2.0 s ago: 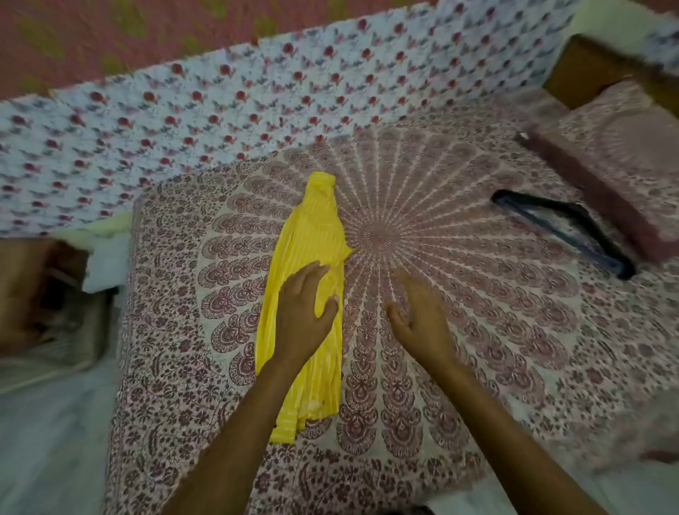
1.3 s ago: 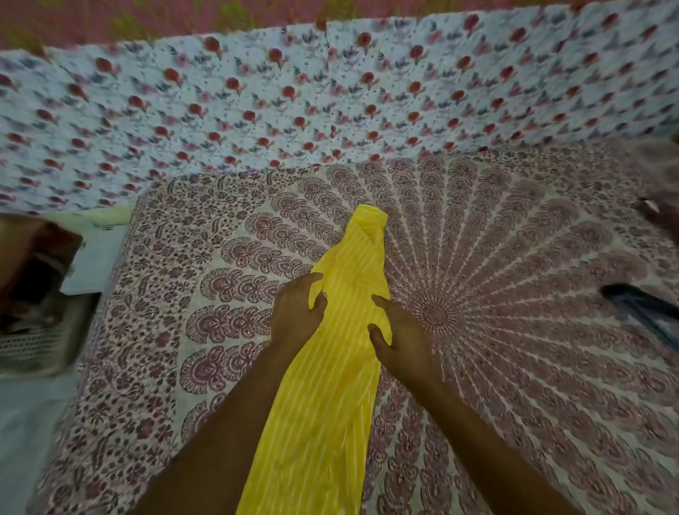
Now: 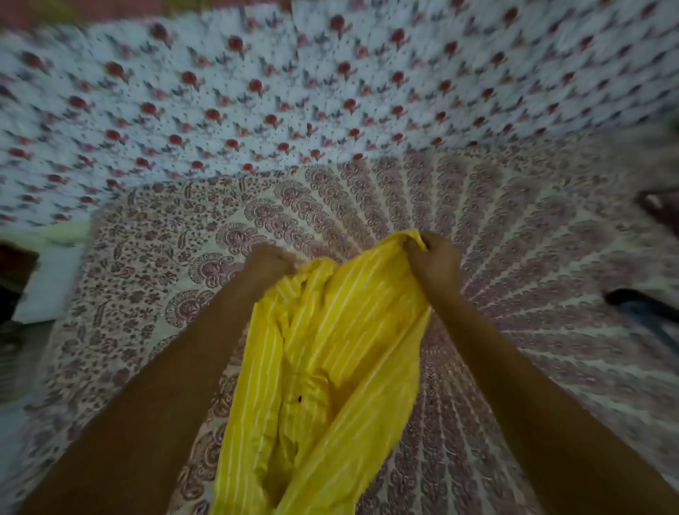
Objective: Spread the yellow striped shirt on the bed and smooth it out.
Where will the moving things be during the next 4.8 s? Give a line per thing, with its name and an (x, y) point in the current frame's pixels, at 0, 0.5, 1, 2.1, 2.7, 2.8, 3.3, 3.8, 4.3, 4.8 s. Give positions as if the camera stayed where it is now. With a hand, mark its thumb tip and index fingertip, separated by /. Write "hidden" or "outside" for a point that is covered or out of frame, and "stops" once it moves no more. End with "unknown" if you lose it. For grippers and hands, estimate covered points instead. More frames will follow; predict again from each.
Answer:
yellow striped shirt: (324, 393) outside hidden (532, 461) (464, 375) (464, 375) (464, 375) (460, 385) (452, 385) (421, 402)
left hand: (299, 270)/(300, 268) (356, 177)/(350, 197) unknown
right hand: (406, 234)/(406, 237) outside unknown

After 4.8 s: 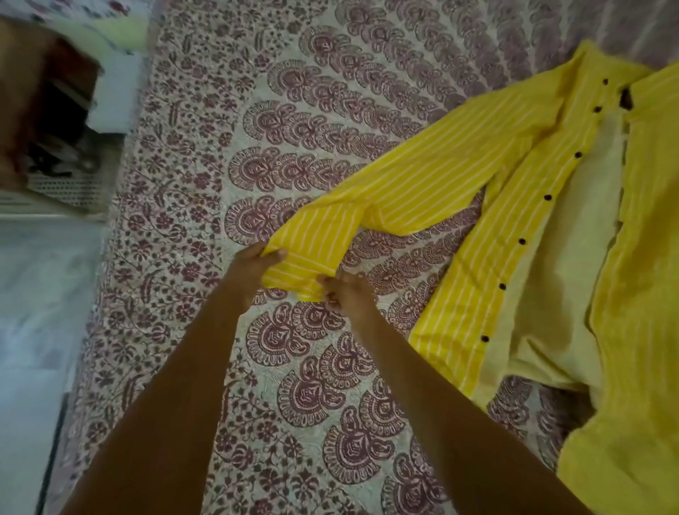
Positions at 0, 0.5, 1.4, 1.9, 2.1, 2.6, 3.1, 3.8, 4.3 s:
yellow striped shirt: (568, 239) (583, 248) (634, 288) (622, 288) (617, 285) (608, 273) (594, 272) (557, 280) (557, 280)
left hand: (286, 253)/(286, 248) (295, 271)/(300, 262) (421, 364)/(432, 348) (444, 406)/(455, 381) (472, 418)/(479, 399) (434, 400)/(427, 391) (367, 431)/(398, 413) (418, 376)/(416, 373) (503, 222)/(508, 214)
right hand: (323, 290)/(327, 297) (390, 319)/(381, 315) (477, 393)/(481, 409) (528, 410)/(517, 406) (478, 393)/(467, 399) (678, 433)/outside (604, 447)/(596, 429) (590, 432)/(591, 424) (599, 274)/(600, 256)

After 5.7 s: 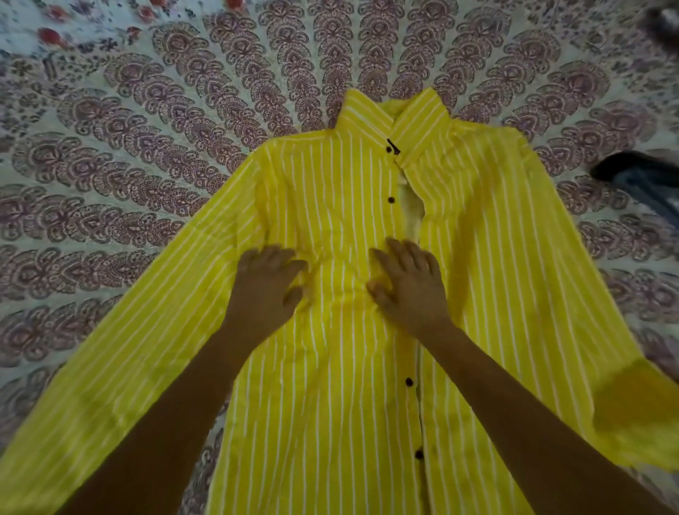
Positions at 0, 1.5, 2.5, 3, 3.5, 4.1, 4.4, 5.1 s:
yellow striped shirt: (393, 329) (401, 332) (408, 350) (413, 352) (406, 347) (413, 368) (408, 362) (412, 380)
left hand: (300, 291)/(301, 272) (439, 417)/(434, 441) outside outside outside outside outside outside
right hand: (371, 282)/(375, 255) (582, 505)/(577, 459) outside outside outside outside outside outside

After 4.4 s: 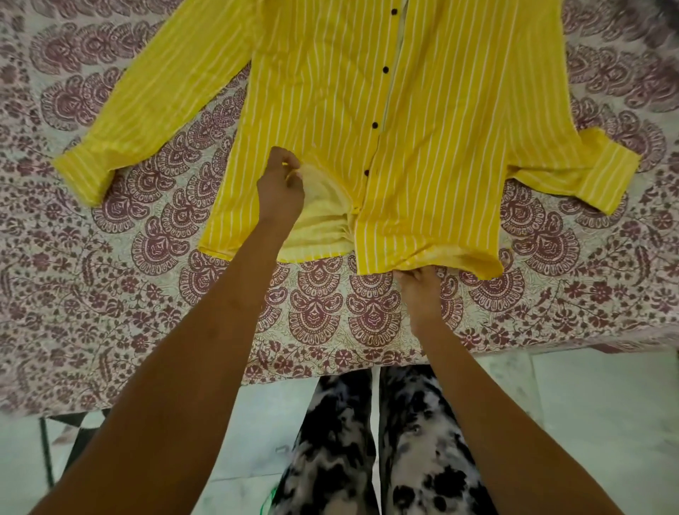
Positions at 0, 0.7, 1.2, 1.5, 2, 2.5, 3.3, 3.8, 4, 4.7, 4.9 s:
yellow striped shirt: (380, 85) (385, 115) (381, 111) (374, 116) (373, 107) (370, 104) (347, 109) (374, 97) (371, 98) (374, 95) (378, 96)
left hand: (291, 179)/(296, 168) (316, 225)/(333, 208) (346, 304)/(347, 302) (393, 247)/(383, 229) (369, 255)/(378, 251) (371, 229)/(375, 230) (466, 182)/(464, 139) (470, 180)/(470, 134) (473, 180)/(469, 135) (484, 185)/(479, 138) (480, 187)/(480, 138)
right hand: (401, 277)/(398, 259) (419, 282)/(406, 296) (380, 297)/(404, 330) (467, 274)/(489, 264) (507, 302)/(508, 289) (515, 289)/(504, 292) (637, 149)/(619, 165) outside outside outside outside

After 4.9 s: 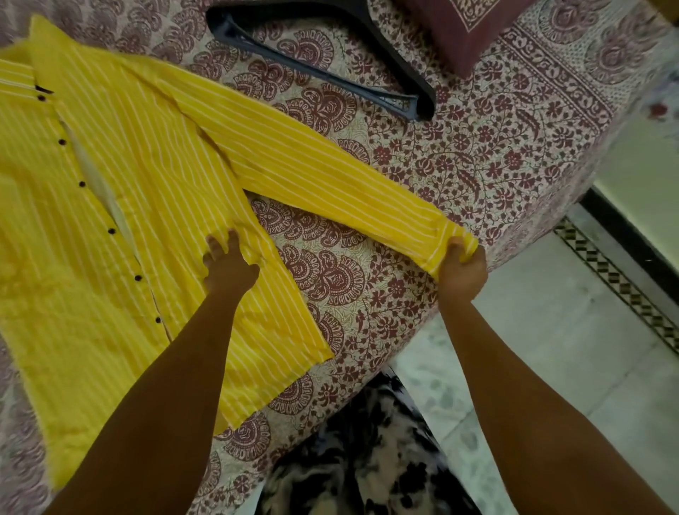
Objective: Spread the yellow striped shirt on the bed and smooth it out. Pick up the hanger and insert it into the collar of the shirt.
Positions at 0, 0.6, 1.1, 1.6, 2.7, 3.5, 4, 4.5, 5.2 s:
yellow striped shirt: (133, 242) (136, 239) (166, 232) (166, 232) (166, 232) (166, 232) (166, 232) (166, 232) (149, 211)
black clothes hanger: (331, 45) (331, 45) (331, 45) (331, 45) (318, 66) outside outside outside outside
left hand: (257, 265)/(229, 230) (252, 285)/(229, 249) (115, 333)/(84, 293) (240, 136)/(218, 94) (252, 22)/(254, 14) outside outside outside outside
right hand: (457, 237)/(475, 242) (409, 278)/(423, 277) (255, 272)/(272, 243) (368, 106)/(384, 85) (384, 48)/(385, 77) (18, 139)/(68, 136) (81, 155)/(87, 131) (76, 140)/(91, 113) (72, 102)/(93, 104)

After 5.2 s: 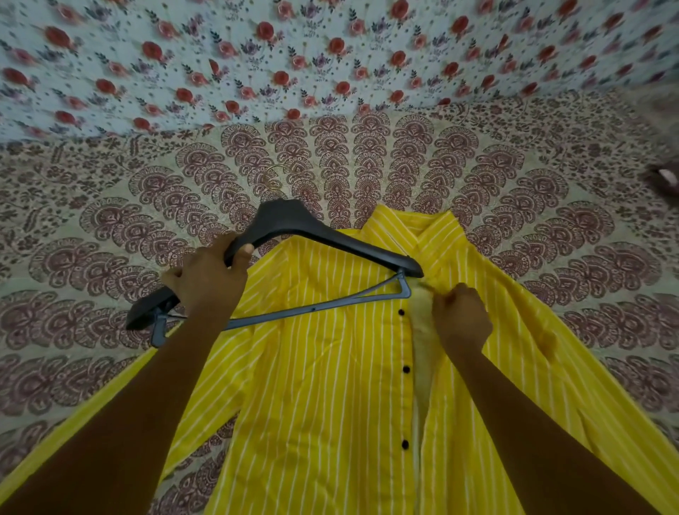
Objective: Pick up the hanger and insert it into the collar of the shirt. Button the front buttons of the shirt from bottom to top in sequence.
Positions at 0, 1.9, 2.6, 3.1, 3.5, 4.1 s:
yellow striped shirt: (401, 404) (407, 396) (410, 398) (402, 386) (406, 378) (412, 374)
black clothes hanger: (281, 265) (449, 256) (451, 261) (414, 303) (432, 227) (432, 227)
left hand: (245, 243)/(235, 239) (375, 288)/(370, 277) (325, 239)/(327, 250) (413, 243)/(415, 232) (387, 264)/(403, 256) (392, 209)/(388, 209)
right hand: (445, 294)/(453, 300) (514, 247)/(522, 241) (519, 250)/(517, 240) (473, 247)/(483, 236) (461, 271)/(468, 253) (443, 285)/(447, 280)

